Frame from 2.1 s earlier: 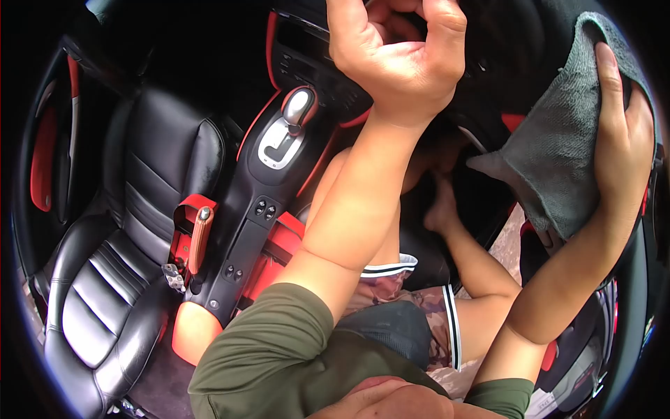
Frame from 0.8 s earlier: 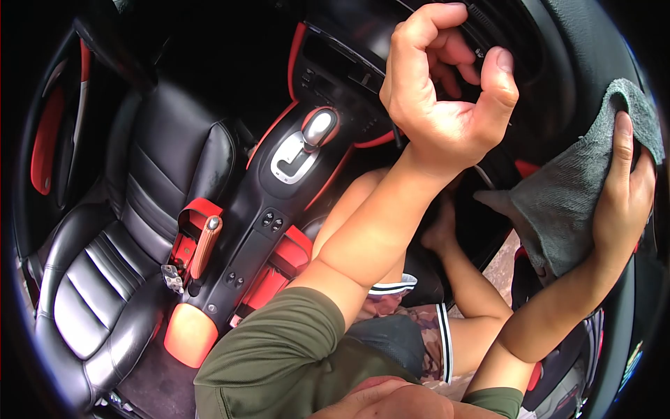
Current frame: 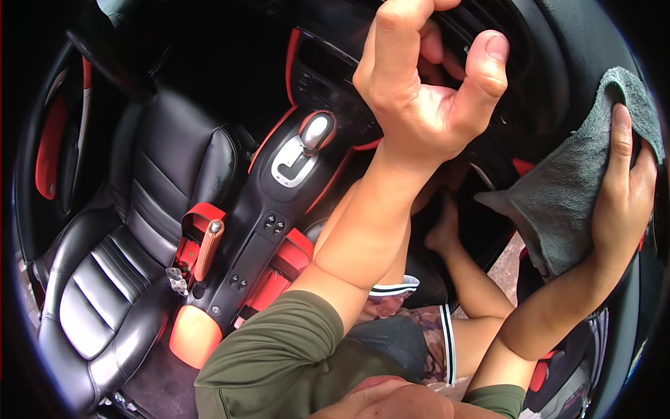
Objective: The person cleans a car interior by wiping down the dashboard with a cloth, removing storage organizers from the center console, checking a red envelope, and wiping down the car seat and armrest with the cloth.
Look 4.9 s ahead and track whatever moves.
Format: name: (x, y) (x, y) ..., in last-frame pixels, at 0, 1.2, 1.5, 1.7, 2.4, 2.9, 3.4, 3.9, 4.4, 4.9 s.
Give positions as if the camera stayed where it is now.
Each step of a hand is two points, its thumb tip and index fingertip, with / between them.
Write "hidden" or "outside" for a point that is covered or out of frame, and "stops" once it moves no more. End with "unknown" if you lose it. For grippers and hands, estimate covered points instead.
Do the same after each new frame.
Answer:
gray microfiber cloth: (571, 183) (569, 181) (572, 181) (571, 185) (569, 179) (581, 153) (576, 152) (573, 147) (574, 145) (575, 142)
left hand: (492, 38)/outside (477, 35)/(440, 2) (476, 36)/outside (479, 29)/outside (494, 48)/(431, 2) (482, 34)/outside (473, 30)/outside (470, 25)/outside (466, 29)/outside (462, 28)/outside
right hand: (621, 115)/(618, 105) (617, 111)/(612, 95) (621, 115)/(619, 104) (620, 111)/(616, 97) (617, 111)/(618, 97) (585, 140)/(616, 120) (578, 137)/(605, 118) (585, 138)/(608, 114) (587, 145)/(606, 127) (583, 143)/(601, 125)

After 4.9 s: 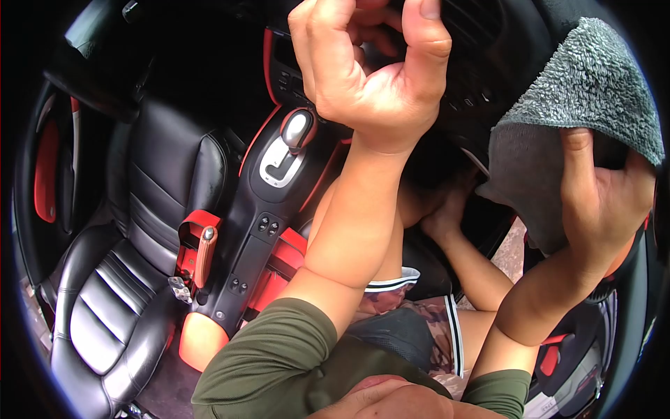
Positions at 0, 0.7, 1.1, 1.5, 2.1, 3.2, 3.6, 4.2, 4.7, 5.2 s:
gray microfiber cloth: (571, 117) (575, 116) (575, 119) (573, 119) (552, 103) (542, 79) (548, 163) (543, 166) (547, 166) (557, 163)
left hand: (424, 1)/outside (410, 6)/outside (376, 0)/outside (436, 14)/outside outside (279, 29)/(232, 9) (196, 16)/outside outside outside (452, 16)/outside
right hand: (579, 118)/(598, 97) (574, 113)/(598, 89) (572, 107)/(599, 81) (568, 104)/(599, 81) (518, 119)/(539, 82) (499, 77)/(568, 22) (562, 157)/(610, 134) (572, 147)/(625, 129) (567, 147)/(616, 140) (569, 151)/(616, 148)

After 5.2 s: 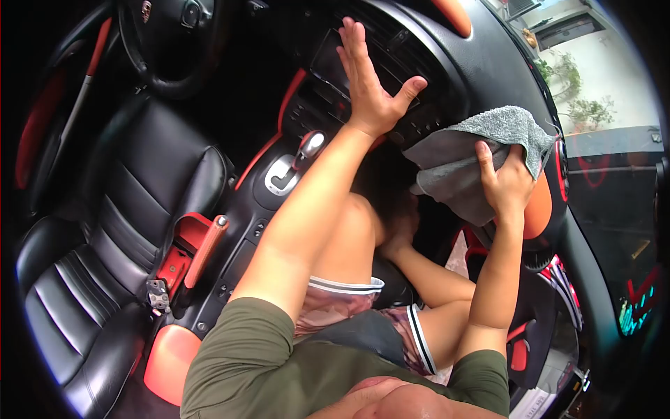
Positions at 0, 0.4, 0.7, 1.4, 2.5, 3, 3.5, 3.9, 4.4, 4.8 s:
gray microfiber cloth: (476, 155) (488, 150) (403, 66) (245, 45) (90, 275) (145, 261) (157, 297) (140, 293) (139, 294) (102, 268)
left hand: (429, 87)/(356, 25) (386, 123)/(340, 62) (232, 243)/(213, 233) (241, 283)/(230, 276) (288, 295)/(277, 288) (290, 290)/(280, 282) (292, 289)/(282, 281) (291, 291)/(281, 281) (288, 288)/(276, 280) (264, 291)/(259, 288)
right hand: (480, 144)/(512, 141) (456, 131)/(490, 113) (331, 23)/outside outside (102, 260)/(91, 238) (161, 278)/(144, 268) (146, 312)/(148, 322) (161, 310)/(160, 310) (141, 313)/(169, 298) (110, 173)/(113, 179)

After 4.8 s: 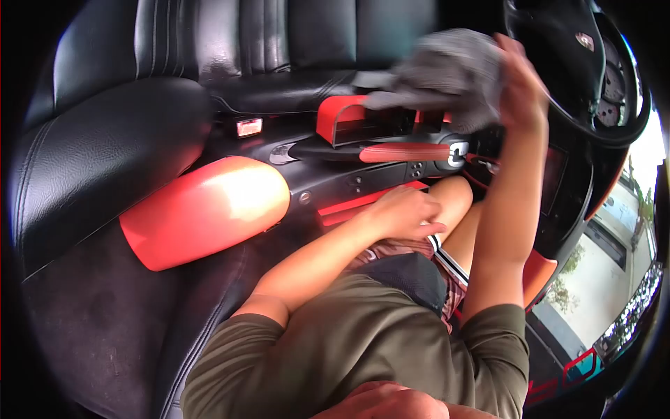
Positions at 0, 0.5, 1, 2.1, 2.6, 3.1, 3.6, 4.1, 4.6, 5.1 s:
gray microfiber cloth: (445, 79) (483, 170) (489, 175) (448, 122) (438, 116) stops
red and black storage organizer: (382, 118) (387, 112) (375, 92) (370, 56) (355, 45) (343, 34) (352, 25) (366, 32) (356, 21) (359, 26)
left hand: (441, 230)/(425, 219) (346, 105)/(348, 90) (313, 44)/(309, 18) (322, 19)/(326, 1) (327, 1)/outside (310, 3)/outside outside (303, 6)/outside (293, 1)/outside outside
right hand: (520, 63)/(489, 42) (469, 163)/(477, 141) (486, 170)/(495, 157) (448, 138)/(449, 123) (462, 120)/(451, 113) (285, 124)/(291, 119) (273, 125)/(276, 119) (269, 122)/(283, 122) (375, 120)/(398, 121) (357, 126)/(364, 120)

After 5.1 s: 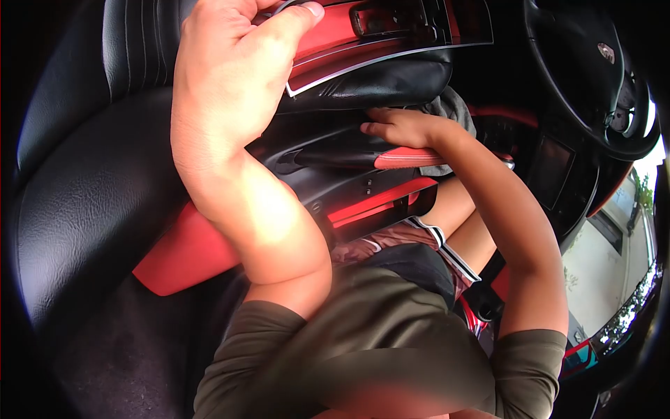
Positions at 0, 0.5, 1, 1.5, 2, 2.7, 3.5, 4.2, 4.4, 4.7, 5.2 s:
red and black storage organizer: (382, 37) (393, 37) (384, 44) (387, 43) (394, 44) (407, 82) (421, 145) stops
red envelope with gold print: hidden hidden hidden hidden hidden (435, 124) (483, 194) (482, 214) (479, 215) (481, 217) (473, 205)
left hand: outside (337, 1)/outside (321, 14)/(335, 3) (320, 17)/(331, 7) (332, 19)/(339, 11) (394, 67)/(403, 62) (447, 184)/(457, 161) (470, 204)/(491, 203) (473, 201)/(488, 204) (477, 202)/(487, 205) (470, 192)/(480, 192)
right hand: (363, 127)/(368, 116) (314, 119)/(320, 109) (308, 118)/(316, 109) (355, 136)/(347, 119) (321, 127)/(324, 115) (464, 124)/(442, 122) (484, 198)/(500, 188) (487, 224)/(496, 217) (480, 227)/(490, 217) (485, 227)/(489, 230) (465, 230)/(471, 215)

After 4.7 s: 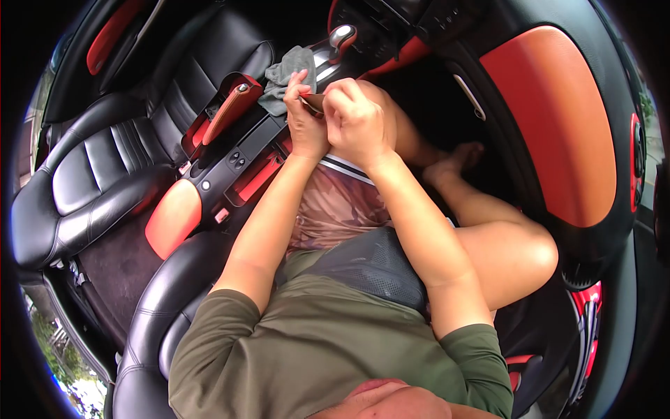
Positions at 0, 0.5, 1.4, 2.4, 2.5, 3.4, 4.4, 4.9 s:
red envelope with gold print: (312, 104) (308, 103) (322, 86) (315, 98) (312, 96) (316, 117) (280, 117) (278, 92)
left hand: (332, 97)/(309, 88) (326, 96)/(294, 88) (337, 94)/(306, 73) (329, 96)/(304, 74) (333, 96)/(300, 72) (341, 116)/(329, 106) (220, 142)/(199, 100) (191, 158)/(190, 119)
right hand: (333, 108)/(331, 107) (320, 134)/(318, 113) (336, 131)/(338, 105) (328, 121)/(317, 113) (332, 116)/(320, 110) (336, 97)/(327, 84) (314, 118)/(307, 118) (297, 90)/(300, 71)

